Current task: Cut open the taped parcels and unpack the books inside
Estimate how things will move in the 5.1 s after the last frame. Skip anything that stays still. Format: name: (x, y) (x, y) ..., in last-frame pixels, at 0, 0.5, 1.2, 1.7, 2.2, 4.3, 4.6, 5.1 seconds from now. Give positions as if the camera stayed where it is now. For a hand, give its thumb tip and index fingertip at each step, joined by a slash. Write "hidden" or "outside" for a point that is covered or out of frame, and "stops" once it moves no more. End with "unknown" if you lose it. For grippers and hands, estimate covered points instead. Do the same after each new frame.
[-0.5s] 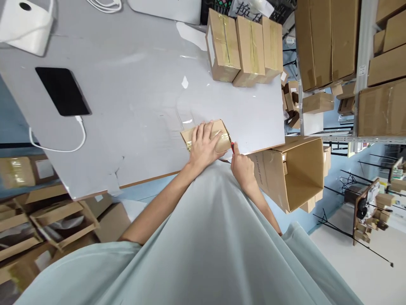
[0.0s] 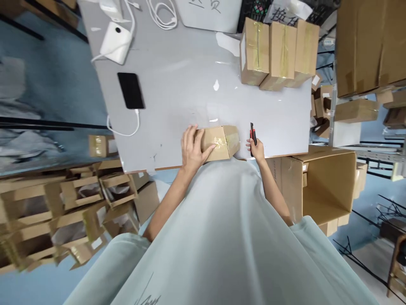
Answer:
small taped cardboard box: (219, 142) (214, 142) (227, 139) (230, 138) (231, 138) (242, 139) stops
red and black utility knife: (253, 136) (247, 134) (247, 131) (226, 141) (224, 141) hidden (266, 137) (272, 132)
left hand: (215, 145)/(205, 129) (193, 144)/(183, 139) (211, 144)/(208, 132) (214, 148)/(215, 136) (215, 147)/(217, 135) (224, 147)/(223, 136) (224, 147)/(223, 136) (227, 145)/(224, 138)
right hand: (249, 135)/(247, 139) (247, 133)/(244, 138) (248, 137)/(246, 130) (226, 145)/(229, 142) (227, 143)/(226, 142) unknown

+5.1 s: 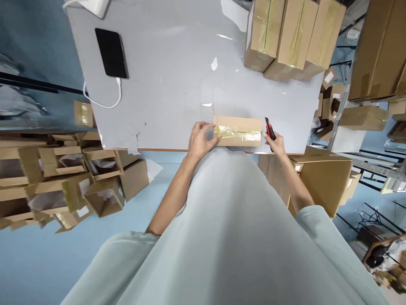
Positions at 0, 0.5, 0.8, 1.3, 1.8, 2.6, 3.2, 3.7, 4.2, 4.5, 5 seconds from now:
small taped cardboard box: (238, 131) (228, 130) (224, 128) (221, 127) (223, 127) (220, 127) (220, 125) (234, 125) (217, 128) (218, 128) (214, 128)
red and black utility knife: (270, 130) (256, 131) (252, 129) (249, 129) (252, 131) (247, 136) (250, 138) (267, 133) (238, 136) (216, 138) (204, 142)
left hand: (218, 136)/(216, 127) (206, 126)/(206, 127) (201, 126)/(201, 129) (197, 124)/(194, 124) (219, 126)/(221, 111) (224, 130)/(235, 115) (230, 127)/(242, 112) (225, 128)/(235, 104) (197, 122)/(200, 113) stops
right hand: (263, 131)/(268, 135) (248, 135)/(252, 138) (244, 133)/(249, 136) (241, 131)/(246, 136) (249, 132)/(246, 134) (238, 138)/(241, 138) (242, 137)/(245, 142) (259, 135)/(260, 137) unknown

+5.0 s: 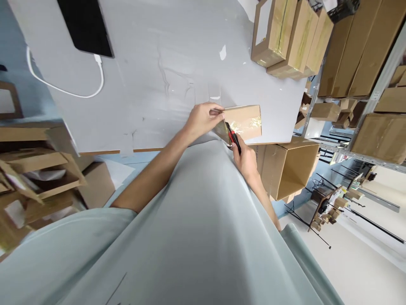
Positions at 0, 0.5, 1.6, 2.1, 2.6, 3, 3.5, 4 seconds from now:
small taped cardboard box: (241, 124) (241, 124) (241, 124) (244, 122) (246, 119) (257, 121) (255, 109) (250, 104)
red and black utility knife: (233, 137) (232, 145) (239, 130) (237, 129) (259, 132) (276, 134) (267, 122) hidden
right hand: (233, 144)/(233, 133) (233, 152)/(234, 144) (244, 132)/(241, 129) (240, 132)/(239, 128) (231, 133)/(235, 134) (273, 140)/(269, 141) (262, 123)/(258, 127) unknown

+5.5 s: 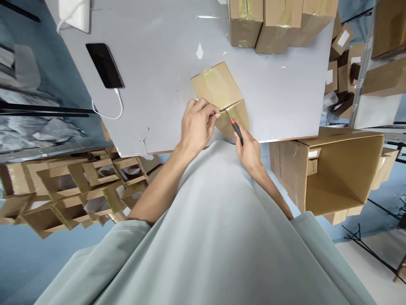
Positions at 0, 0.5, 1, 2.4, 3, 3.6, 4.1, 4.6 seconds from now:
small taped cardboard box: (219, 97) (217, 94) (212, 104) (212, 110) (214, 112) (212, 113) (210, 112) (214, 109)
red and black utility knife: (236, 128) (248, 136) (249, 87) (230, 110) (227, 111) (237, 128) (256, 107) (255, 97)
left hand: (221, 113)/(220, 117) (209, 104)/(210, 106) (184, 114)/(190, 113) (235, 89)/(235, 88) (235, 90)/(237, 89) (235, 94)/(234, 90) (233, 95)/(228, 93) (224, 94)/(218, 88)
right hand: (235, 133)/(234, 122) (248, 141)/(245, 132) (240, 95)/(243, 100) (234, 121)/(245, 109) (234, 129)/(243, 118) (241, 140)/(246, 131) (259, 117)/(251, 113) (255, 108)/(244, 106)

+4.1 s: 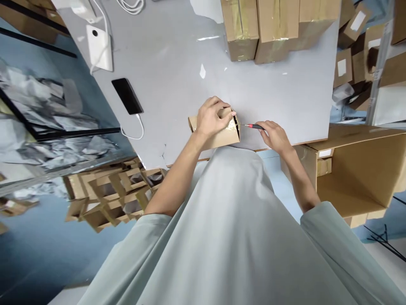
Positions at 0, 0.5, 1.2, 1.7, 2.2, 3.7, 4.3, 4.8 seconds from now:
small taped cardboard box: (215, 130) (218, 127) (203, 132) (227, 129) (220, 130) stops
red and black utility knife: (256, 126) (253, 118) (239, 121) (253, 126) (265, 129) (257, 134) stops
left hand: (235, 112)/(230, 109) (226, 113)/(220, 107) (168, 133)/(177, 141) (206, 130)/(205, 137) (205, 143)/(199, 132) (217, 149)/(219, 146) (198, 151)/(197, 144) (215, 143)/(217, 141)
right hand: (261, 130)/(254, 126) (257, 120)/(247, 119) (234, 119)/(235, 120) (252, 125)/(252, 122) (268, 126)/(268, 125) (231, 143)/(233, 142) (248, 141)/(252, 137) (245, 142)/(245, 136)

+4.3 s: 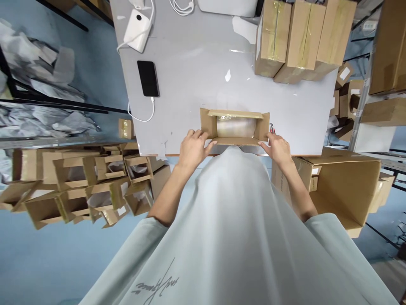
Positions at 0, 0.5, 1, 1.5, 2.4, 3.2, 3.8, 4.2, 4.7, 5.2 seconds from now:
left hand: (214, 142)/(213, 136) (230, 139)/(230, 138) (228, 127)/(225, 126) (228, 111)/(226, 114) (227, 106)/(227, 113) (236, 147)/(236, 143) (238, 148)/(238, 149) (240, 149)/(240, 149) (234, 142)/(236, 143) (233, 140)/(235, 141)
right hand: (260, 142)/(263, 139) (257, 143)/(257, 137) (254, 142)/(252, 138) (241, 121)/(239, 114) (239, 112)/(238, 113) (249, 144)/(244, 144) (241, 146)/(237, 147) (240, 146)/(236, 148) (247, 148)/(243, 150) (265, 155)/(262, 157)

